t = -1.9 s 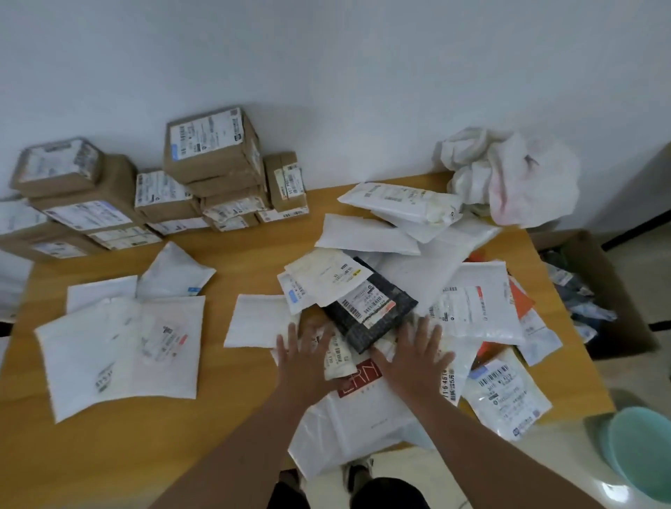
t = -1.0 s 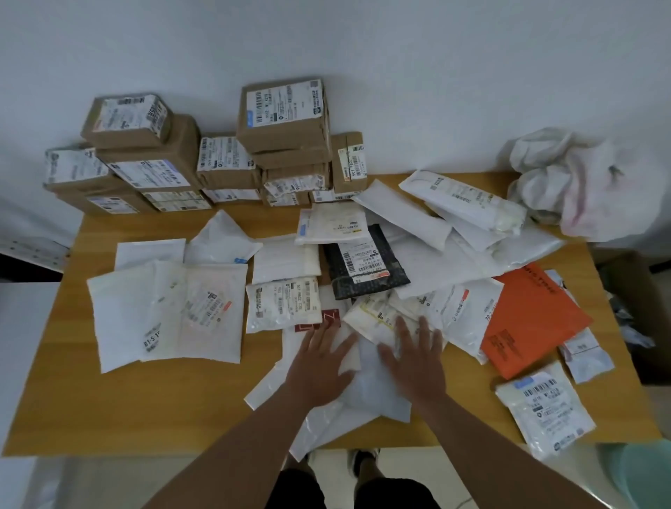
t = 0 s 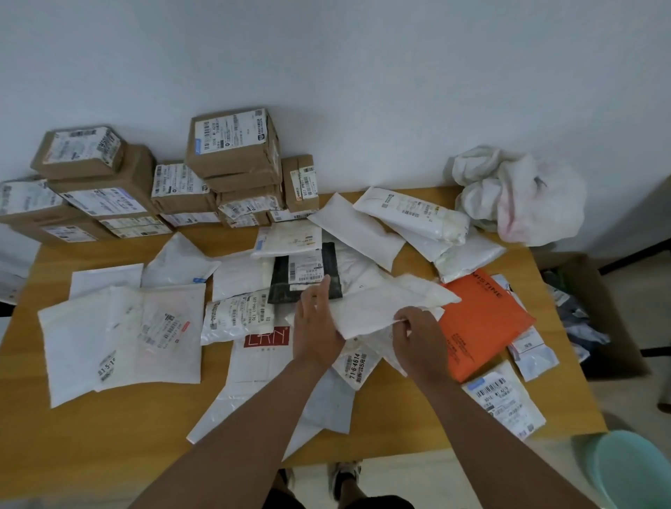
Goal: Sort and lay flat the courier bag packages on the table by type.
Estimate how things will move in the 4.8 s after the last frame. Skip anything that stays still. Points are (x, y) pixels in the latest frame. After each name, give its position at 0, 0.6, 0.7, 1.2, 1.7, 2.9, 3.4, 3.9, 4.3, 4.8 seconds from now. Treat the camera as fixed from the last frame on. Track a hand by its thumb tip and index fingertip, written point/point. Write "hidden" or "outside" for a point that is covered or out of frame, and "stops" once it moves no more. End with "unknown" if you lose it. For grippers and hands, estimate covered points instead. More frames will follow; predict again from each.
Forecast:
white bubble mailer with teal label: (386, 303) (270, 286) (273, 288) (271, 281) stops
orange mailer: (482, 320) (482, 320) (482, 320) (473, 315) (443, 297) (443, 297) (443, 297) (443, 297) (443, 297) hidden
large white mailer with red-striped label: (393, 344) (380, 302) (374, 303) (370, 310) (374, 306) (326, 297) stops
white mailer with yellow-striped label: (354, 359) (354, 359) (354, 359) (320, 327) (328, 321) (341, 349) stops
pinkish translucent bubble mailer: (165, 333) (165, 333) (165, 333) (165, 333) (165, 333) (144, 328) (127, 322) (177, 315) (165, 319) (156, 309)
white padded mailer with red-marked label: (79, 344) (79, 344) (79, 344) (79, 344) (79, 344) (69, 334) (62, 318) (121, 305) stops
small flat white mailer with red-marked label: hidden hidden hidden hidden hidden hidden (16, 332) (46, 320) (63, 315) (72, 367)
small flat white mailer with grey sticker: (106, 279) (106, 279) (106, 279) (106, 279) (106, 279) (106, 279) (106, 279) (106, 279) (106, 279) (95, 312)
left hand: (349, 327)/(330, 283) (254, 317)/(261, 332) (259, 319)/(266, 343) (364, 358)/(366, 331) (364, 354)/(366, 324) (80, 359)/(34, 362) (62, 352)/(58, 334) (100, 345)/(99, 319) (88, 335)/(54, 301) (87, 356)/(62, 333)
right hand: (402, 319)/(394, 319) (359, 336)/(397, 308) (356, 340)/(386, 310) (431, 335)/(471, 327) (427, 363)/(448, 340) (131, 398)/(132, 345) (115, 374)/(131, 325) (166, 342)/(173, 358) (152, 346)/(169, 340) (85, 321)/(107, 294)

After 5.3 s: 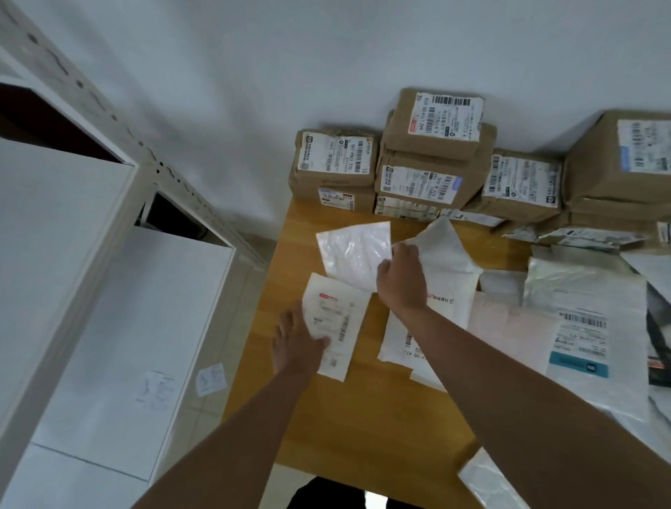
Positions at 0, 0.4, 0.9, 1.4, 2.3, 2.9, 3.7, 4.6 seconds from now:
pinkish translucent bubble mailer: (511, 336) (511, 336) (511, 336) (511, 336) (495, 362) (343, 280) (312, 259) (330, 249)
white padded mailer with red-marked label: (435, 315) (435, 315) (428, 311) (414, 309) (360, 352) (358, 358) stops
small flat white mailer with red-marked label: (332, 325) (290, 300) (298, 312) (316, 341) (307, 354) stops
small flat white mailer with grey sticker: (355, 255) (338, 303) (348, 341) (366, 383) (385, 403) stops
white bag with 2005 sticker: (442, 249) (442, 249) (442, 249) (442, 249) (442, 249) (442, 249) (436, 261) (426, 267)
left hand: (327, 336)/(297, 300) (287, 314)/(284, 292) (346, 351)/(331, 305) (374, 320)/(346, 293) (362, 326)/(335, 300) (321, 280)/(323, 275) (301, 283)/(296, 284) (315, 278)/(302, 252)
right hand: (388, 258)/(392, 251) (338, 336)/(336, 326) (412, 316)/(461, 298) (438, 305)/(451, 279) (489, 316)/(492, 298) (400, 300)/(388, 275) (370, 265)/(376, 259) (331, 280)/(321, 287)

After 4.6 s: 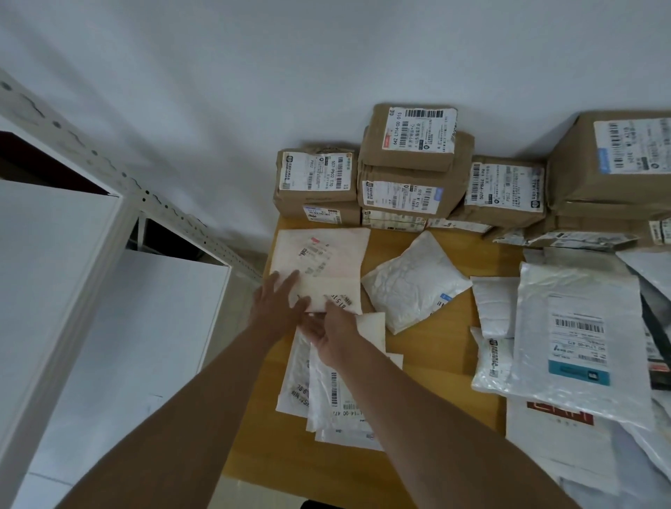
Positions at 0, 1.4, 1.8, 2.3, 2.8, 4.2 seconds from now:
pinkish translucent bubble mailer: (319, 269) (301, 260) stops
white padded mailer with red-marked label: (344, 378) (344, 378) (344, 378) (344, 378) (350, 377) (437, 286)
white bag with 2005 sticker: (415, 282) (407, 284) (373, 288) (363, 269) (370, 272) (373, 271)
left hand: (305, 298)/(292, 272) (371, 295)/(356, 271) (337, 274)/(349, 251) (319, 290)/(307, 271) (312, 325)/(303, 323) (366, 314)/(360, 284)
right hand: (320, 300)/(310, 308) (422, 293)/(467, 290) (400, 277)/(409, 263) (372, 273)/(383, 274) (397, 325)/(412, 329) (459, 309)/(468, 276)

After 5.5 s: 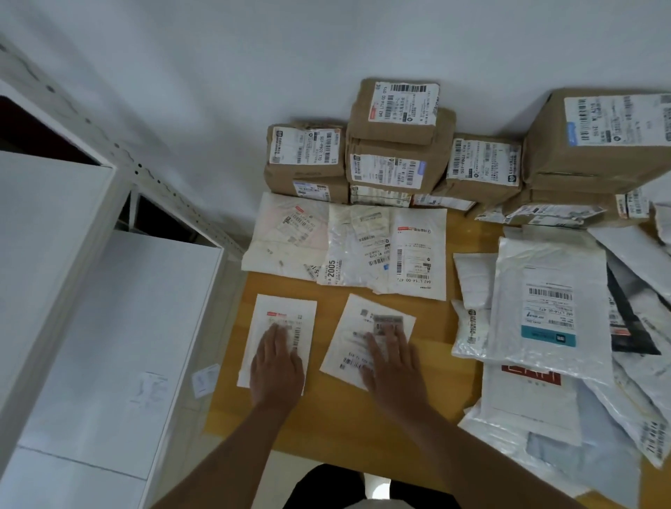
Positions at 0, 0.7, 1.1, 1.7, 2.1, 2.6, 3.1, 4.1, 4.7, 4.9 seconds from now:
small flat white mailer with red-marked label: (279, 338) (255, 315) (256, 312) (258, 311) (262, 304) stops
small flat white mailer with grey sticker: (367, 341) (317, 324) (318, 322) (320, 321) (323, 320) (327, 318) stops
left hand: (295, 353)/(282, 328) (272, 326)/(264, 302) (277, 324)/(265, 301) (284, 322)/(265, 292) (285, 312)/(265, 284) (286, 311)/(267, 283) (296, 310)/(294, 275) (293, 311)/(283, 288) (379, 317)/(375, 303) (452, 329)/(448, 303)
right hand: (362, 372)/(370, 342) (310, 360)/(315, 312) (307, 360)/(317, 318) (285, 329)/(288, 288) (298, 342)/(307, 309) (302, 339)/(315, 292) (305, 343)/(314, 290) (329, 350)/(336, 319) (421, 327)/(437, 304) (519, 316)/(577, 306)

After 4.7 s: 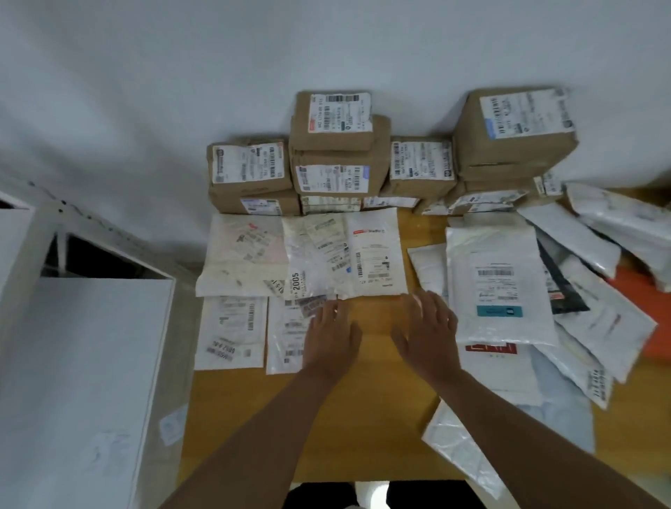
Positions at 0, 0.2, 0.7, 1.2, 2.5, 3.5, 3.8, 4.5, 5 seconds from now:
white bubble mailer with teal label: (499, 283) (502, 282) (516, 285) (587, 272) (544, 263) stops
small puffy white labeled bag: (438, 318) (438, 318) (459, 321) (491, 335) (401, 322) stops
small plain white padded mailer: (429, 269) (429, 269) (446, 265) stops
pale blue-grey poly bag: (561, 407) (561, 407) (561, 407) (561, 407) (555, 385) (578, 400) stops
white Deeyeo mailer: hidden (485, 426) (485, 426) (485, 426) (501, 429) (490, 416) (514, 438) (447, 442) (419, 440)
white mailer with 3004 sticker: (461, 443) (461, 443) (461, 443) (461, 443) (420, 435) (412, 434) (416, 433) (357, 433) (301, 443)
left hand: (354, 321)/(348, 307) (424, 320)/(416, 296) (459, 289)/(440, 266) (515, 344)/(490, 296) (493, 440)/(502, 405) (404, 474)/(406, 455) (392, 447)/(390, 448) (390, 458)/(337, 420) (334, 460)/(312, 428)
right hand: (395, 323)/(407, 299) (481, 298)/(528, 281) (538, 297)/(557, 281) (583, 301)/(614, 287) (541, 414)/(573, 381) (482, 457)/(486, 408) (470, 435)/(487, 386) outside/(416, 434) (415, 499)/(417, 464)

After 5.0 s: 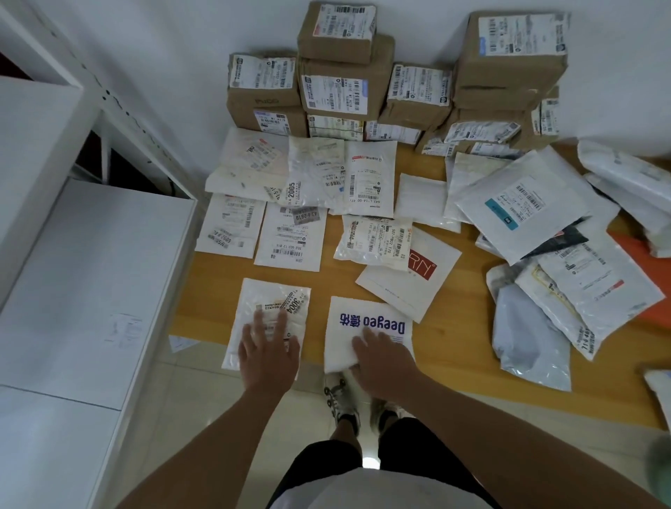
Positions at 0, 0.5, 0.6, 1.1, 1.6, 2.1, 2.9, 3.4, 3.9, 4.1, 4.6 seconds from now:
white mailer with red square logo: (411, 271) (411, 271) (411, 271) (411, 271) (411, 271) (411, 271) (411, 271) (411, 271) (406, 269) (414, 278) (411, 320)
small puffy white labeled bag: (374, 241) (374, 241) (374, 241) (374, 241) (374, 241) (374, 241) (374, 241) (374, 241) (374, 241) (374, 241) (370, 254)
white Deeyeo mailer: (369, 334) (341, 313) (337, 320) (291, 323) (273, 315) (276, 296) (280, 302) stops
white mailer with 3004 sticker: (268, 325) (252, 325) (247, 326) (215, 315) (209, 308) (211, 290) stops
left hand: (293, 340)/(280, 317) (278, 335)/(261, 304) (274, 337)/(258, 307) (239, 324)/(222, 296) (228, 321)/(187, 276) (231, 304)/(194, 263) (234, 301)/(202, 266) (234, 300)/(202, 266) (252, 282)/(237, 255) (304, 298)/(304, 276) (333, 303)/(330, 285)
right hand: (356, 379)/(365, 356) (366, 316)/(387, 282) (363, 327)/(386, 287) (286, 354)/(294, 309) (270, 357)/(292, 303) (272, 342)/(300, 293) (277, 347)/(295, 302) (273, 349)/(293, 305) (345, 301)/(369, 280) (373, 316)/(392, 301) (363, 287)/(400, 246)

